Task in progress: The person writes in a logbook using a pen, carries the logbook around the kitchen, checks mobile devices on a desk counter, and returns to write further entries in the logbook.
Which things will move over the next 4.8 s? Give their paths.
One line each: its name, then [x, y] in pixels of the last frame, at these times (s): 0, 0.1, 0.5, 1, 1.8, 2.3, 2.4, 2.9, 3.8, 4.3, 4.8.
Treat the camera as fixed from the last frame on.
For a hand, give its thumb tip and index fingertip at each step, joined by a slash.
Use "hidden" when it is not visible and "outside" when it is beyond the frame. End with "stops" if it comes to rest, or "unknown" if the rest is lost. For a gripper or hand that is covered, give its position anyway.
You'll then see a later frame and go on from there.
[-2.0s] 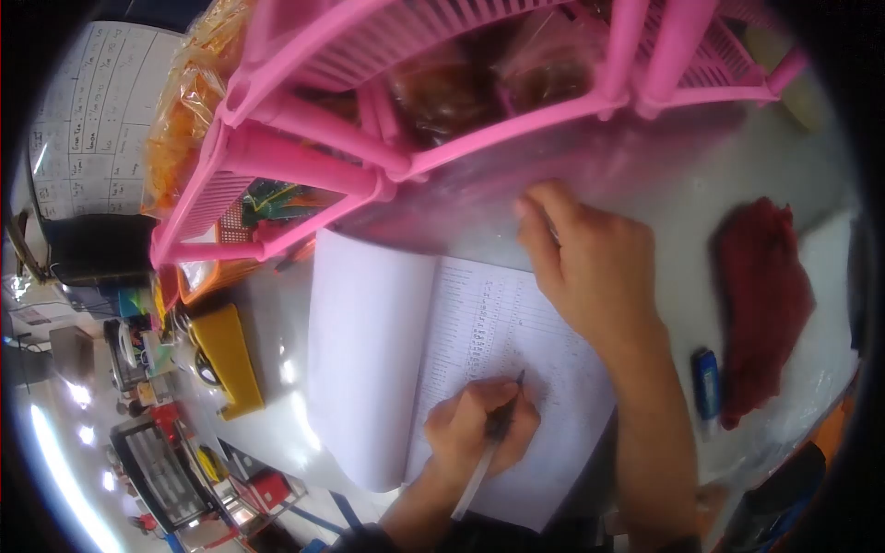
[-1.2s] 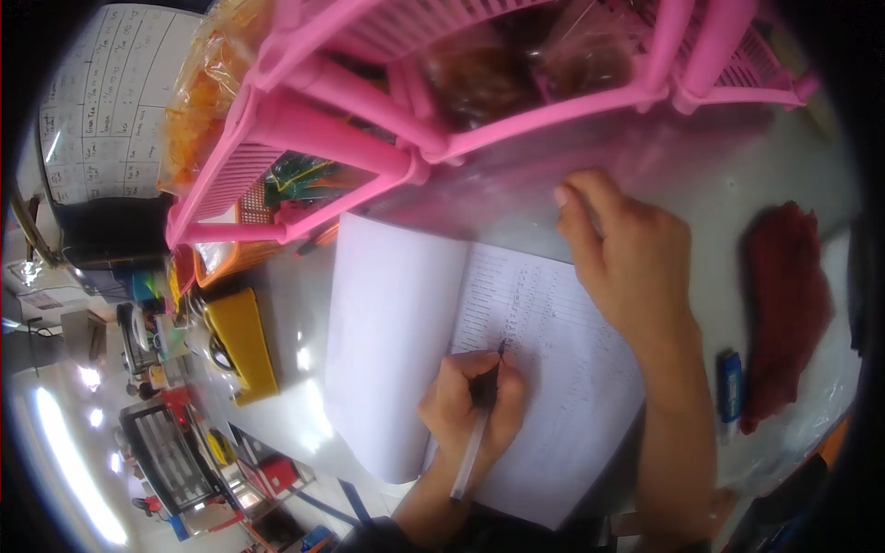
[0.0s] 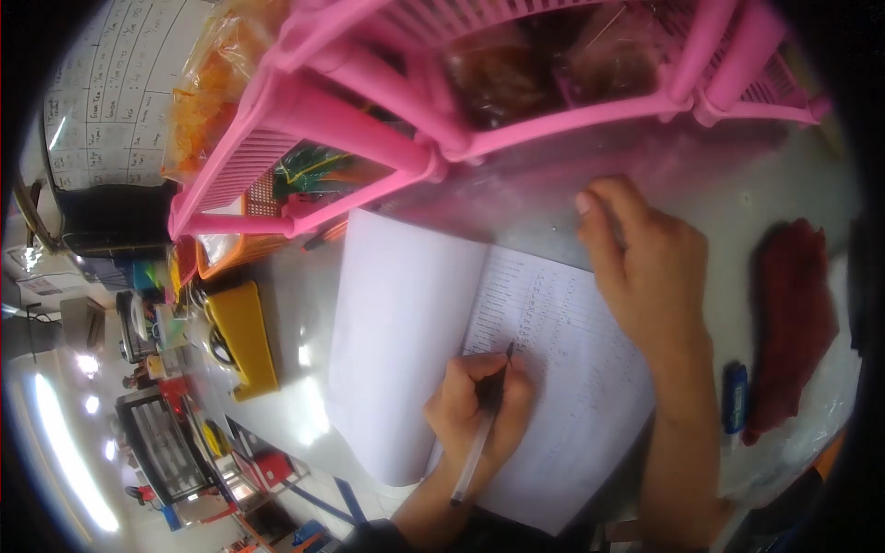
white paper logbook: [481, 340] [481, 340] [481, 340] [481, 340] [481, 340] [481, 340] [481, 340] [481, 340] [496, 343] [505, 370] [484, 368]
clear pen with black tip: [483, 429] [483, 431] [482, 431] [486, 429] [483, 427] [480, 429] [481, 430] [481, 518] [346, 459] [350, 454] [327, 463]
left hand: [515, 364]/[496, 368] [516, 364]/[497, 369] [509, 367]/[495, 370] [515, 364]/[499, 370] [519, 361]/[498, 366] [515, 364]/[497, 370] [516, 367]/[497, 372] [521, 446]/[502, 438] [346, 435]/[317, 420] [350, 425]/[322, 411] [350, 443]/[291, 422]

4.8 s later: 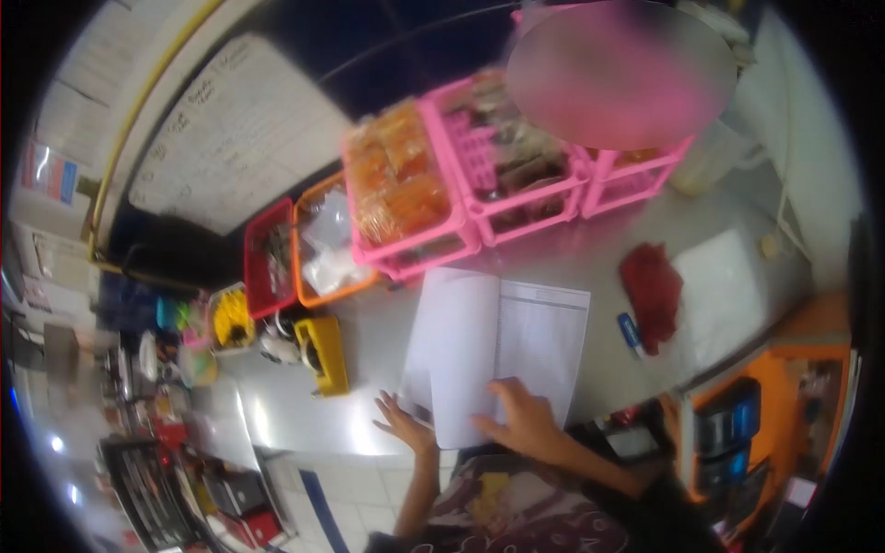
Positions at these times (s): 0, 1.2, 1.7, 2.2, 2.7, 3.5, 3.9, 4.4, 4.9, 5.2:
white paper logbook: [495, 353] [498, 338] [502, 345] [505, 323] [411, 473] outside outside outside outside outside
clear pen with black tip: [412, 416] [540, 405] [520, 436] hidden hidden hidden outside outside outside outside
left hand: [428, 398]/[387, 391] [549, 397]/[548, 364] [542, 422]/[525, 393] [552, 421]/[537, 400] unknown
right hand: [479, 417]/[496, 386] [553, 367]/[565, 373] [565, 371]/[576, 362] [546, 348]/[550, 325] unknown

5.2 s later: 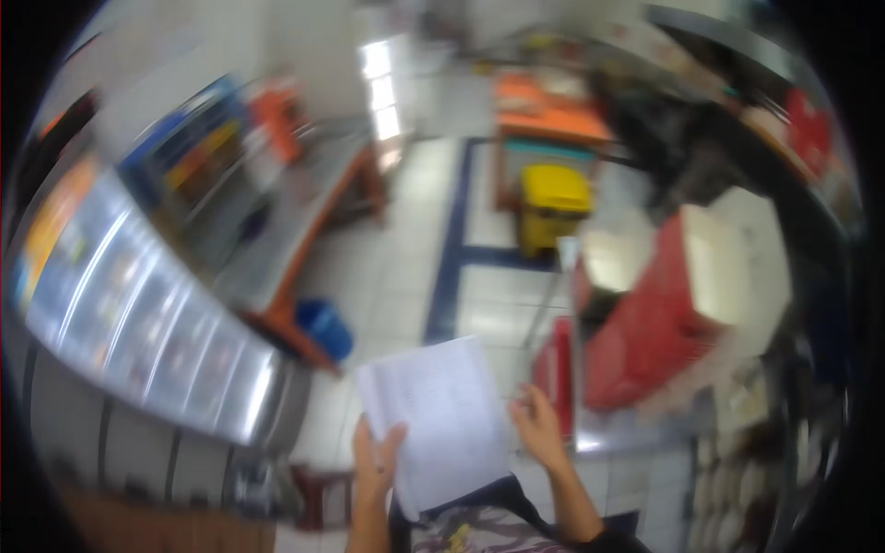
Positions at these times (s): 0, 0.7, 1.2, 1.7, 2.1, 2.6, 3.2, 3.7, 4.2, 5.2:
white paper logbook: [437, 422] [479, 203] [531, 147] [566, 129] [573, 126] [575, 123] [577, 157] [561, 164] [527, 217] outside
clear pen with black tip: [378, 458] [444, 188] [508, 139] [550, 123] [557, 121] [559, 117] [556, 127] [576, 141] [564, 204] outside
left hand: [401, 428]/[392, 413] [464, 183]/[462, 181] [520, 136]/[519, 133] [558, 120]/[556, 117] [565, 118]/[561, 115] [566, 115]/[563, 112] [573, 135]/[578, 141] [580, 148]/[587, 158] [560, 204]/[566, 216] outside
right hand: [512, 409]/[523, 388] [497, 214]/[497, 213] [524, 143]/[530, 136] [560, 126]/[564, 120] [568, 123]/[570, 118] [569, 121]/[571, 116] [578, 161]/[580, 168] [549, 156]/[550, 167] [511, 198]/[512, 210] outside

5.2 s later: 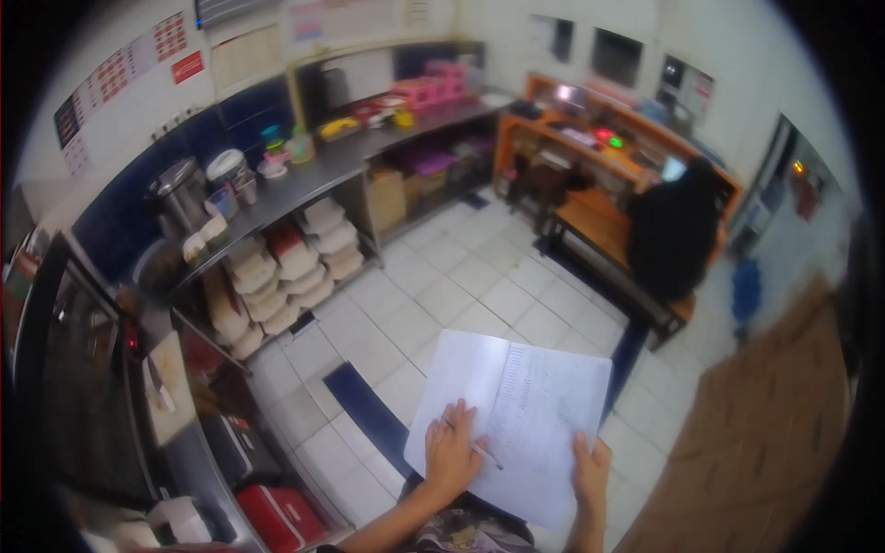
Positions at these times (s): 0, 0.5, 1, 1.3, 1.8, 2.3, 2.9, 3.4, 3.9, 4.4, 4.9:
white paper logbook: [514, 422] [499, 233] [506, 159] [484, 130] [468, 111] [452, 119] stops
clear pen with black tip: [473, 445] [477, 224] [481, 134] [466, 111] [454, 96] [442, 106] [441, 96] [442, 95] [446, 96] stops
left hand: [480, 440]/[466, 412] [480, 219]/[466, 209] [486, 130]/[480, 130] [468, 108]/[462, 108] [456, 93]/[452, 93] [442, 105]/[437, 105] [440, 94]/[441, 100] [440, 94]/[441, 99] [450, 93]/[449, 96] stops
right hand: [575, 437]/[565, 434] [530, 201]/[527, 213] [524, 134]/[520, 142] [498, 109]/[495, 116] [480, 95]/[479, 97] [460, 99]/[462, 101] [445, 97]/[448, 100] stops

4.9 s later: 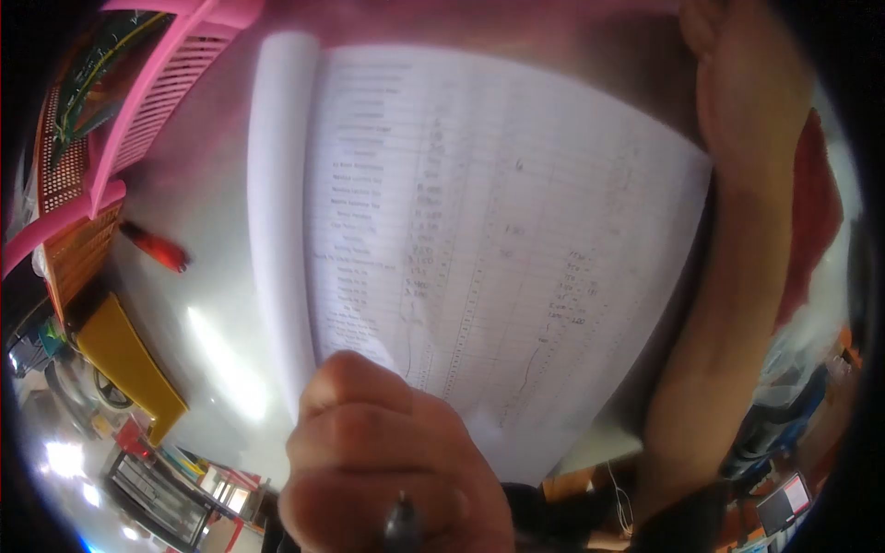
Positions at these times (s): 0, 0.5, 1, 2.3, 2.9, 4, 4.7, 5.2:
clear pen with black tip: [402, 524] [542, 483] [531, 481] [534, 482] [533, 477] [532, 487] [592, 549] [581, 546]
left hand: outside [672, 437]/[588, 393] [642, 437]/[587, 427] [587, 370]/[612, 360] [584, 356]/[614, 344] [595, 366]/[619, 357] [654, 477]/[634, 432] [645, 481]/[617, 425]

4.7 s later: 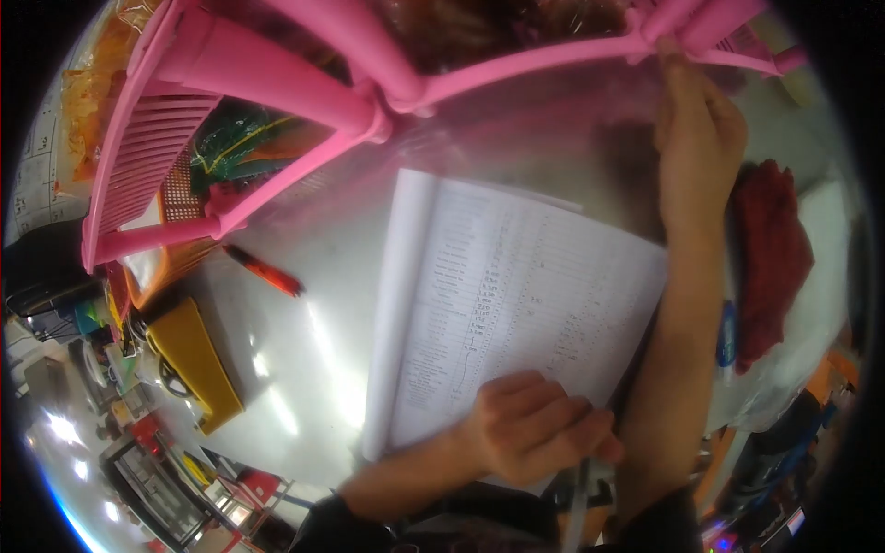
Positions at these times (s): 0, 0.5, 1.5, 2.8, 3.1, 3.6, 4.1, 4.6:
clear pen with black tip: [579, 498] [572, 494] [569, 493] [567, 491] [566, 491] [563, 489] [564, 487] [570, 487]
left hand: [621, 450]/[602, 412] [614, 452]/[592, 409] [611, 466]/[573, 418] [610, 466]/[572, 415] [610, 465]/[573, 416] [608, 465]/[573, 414] [611, 459]/[574, 411] [617, 447]/[579, 410]
right hand: [667, 48]/[653, 81] [666, 52]/[651, 81] [672, 43]/[656, 89] [670, 54]/[651, 51] [672, 55]/[653, 48] [671, 42]/[656, 81] [671, 52]/[651, 46] [669, 52]/[651, 44]

